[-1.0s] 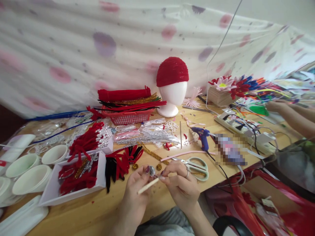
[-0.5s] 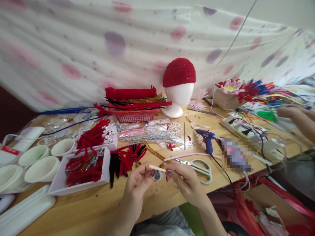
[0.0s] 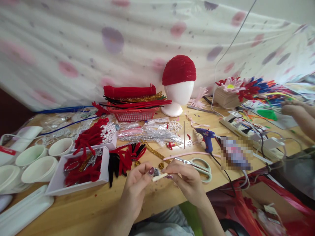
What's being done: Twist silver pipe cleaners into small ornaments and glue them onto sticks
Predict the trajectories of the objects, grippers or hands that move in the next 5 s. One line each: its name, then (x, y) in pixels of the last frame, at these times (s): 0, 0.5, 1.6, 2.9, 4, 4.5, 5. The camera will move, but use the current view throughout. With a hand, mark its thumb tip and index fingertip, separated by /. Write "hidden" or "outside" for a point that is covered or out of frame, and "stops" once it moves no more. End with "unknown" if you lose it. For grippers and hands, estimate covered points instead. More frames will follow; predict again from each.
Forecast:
wooden stick: (160, 177) (162, 179) (161, 174) (168, 172) (161, 176) (170, 171) (169, 171)
left hand: (154, 168)/(154, 175) (158, 169)/(155, 178) (155, 171)/(153, 180) (150, 173)/(152, 183) (152, 171)/(155, 178) (148, 173)/(154, 170) (144, 175)/(154, 165)
right hand: (167, 173)/(161, 173) (168, 172)/(164, 172) (168, 172)/(162, 178) (160, 174)/(157, 174) (158, 177)/(154, 180) (157, 171)/(154, 179) (157, 176)/(151, 178)

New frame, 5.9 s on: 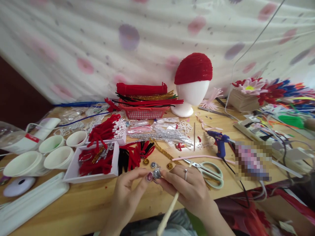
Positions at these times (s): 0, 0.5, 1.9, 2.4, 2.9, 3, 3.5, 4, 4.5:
wooden stick: (169, 212) (173, 216) (182, 163) (185, 163) (186, 168) (187, 169) (196, 175) (194, 181) (195, 186)
coiled silver pipe cleaner ornament: (157, 174) (157, 176) (170, 160) (171, 159) (169, 171) (170, 173) (175, 175) (178, 179) (175, 181)
left hand: (151, 174)/(153, 173) (154, 174)/(157, 178) (155, 183)/(153, 201) (131, 178)/(129, 187) (165, 175)/(169, 165) (170, 176)/(173, 167) (176, 178)/(181, 172) (177, 182)/(183, 176) (172, 184)/(177, 176)
right hand: (160, 178)/(157, 177) (161, 180)/(160, 184) (173, 156)/(171, 166) (174, 156)/(173, 166) (174, 165)/(177, 180) (174, 167)/(178, 183) (181, 171)/(178, 185) (187, 175)/(180, 185) (186, 179)/(179, 190)

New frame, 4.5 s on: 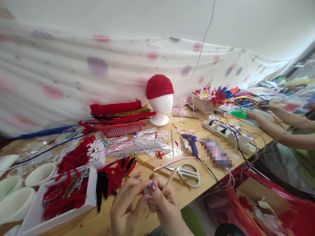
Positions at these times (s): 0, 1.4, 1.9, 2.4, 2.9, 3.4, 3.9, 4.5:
wooden stick: (164, 188) (153, 181) (155, 181) (157, 177) (166, 171) (176, 176) (153, 184) (160, 193)
coiled silver pipe cleaner ornament: (148, 189) (144, 192) (148, 186) (149, 189) (151, 191) (138, 181) (143, 185) (146, 192)
left hand: (146, 194)/(149, 184) (144, 188)/(148, 186) (144, 185)/(151, 184) (146, 185)/(153, 185) (147, 189)/(155, 185) (133, 183)/(139, 176) (139, 182)/(142, 191) (140, 184)/(140, 200)
right hand: (154, 184)/(154, 198) (137, 193)/(147, 197) (149, 179)/(150, 191) (144, 186)/(148, 192) (153, 174)/(154, 182) (156, 174)/(159, 183) (143, 182)/(143, 196) (144, 185)/(151, 201)

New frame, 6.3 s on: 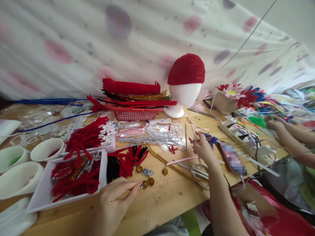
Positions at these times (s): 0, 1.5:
left hand: (137, 184)/(141, 188) (135, 169)/(142, 155)

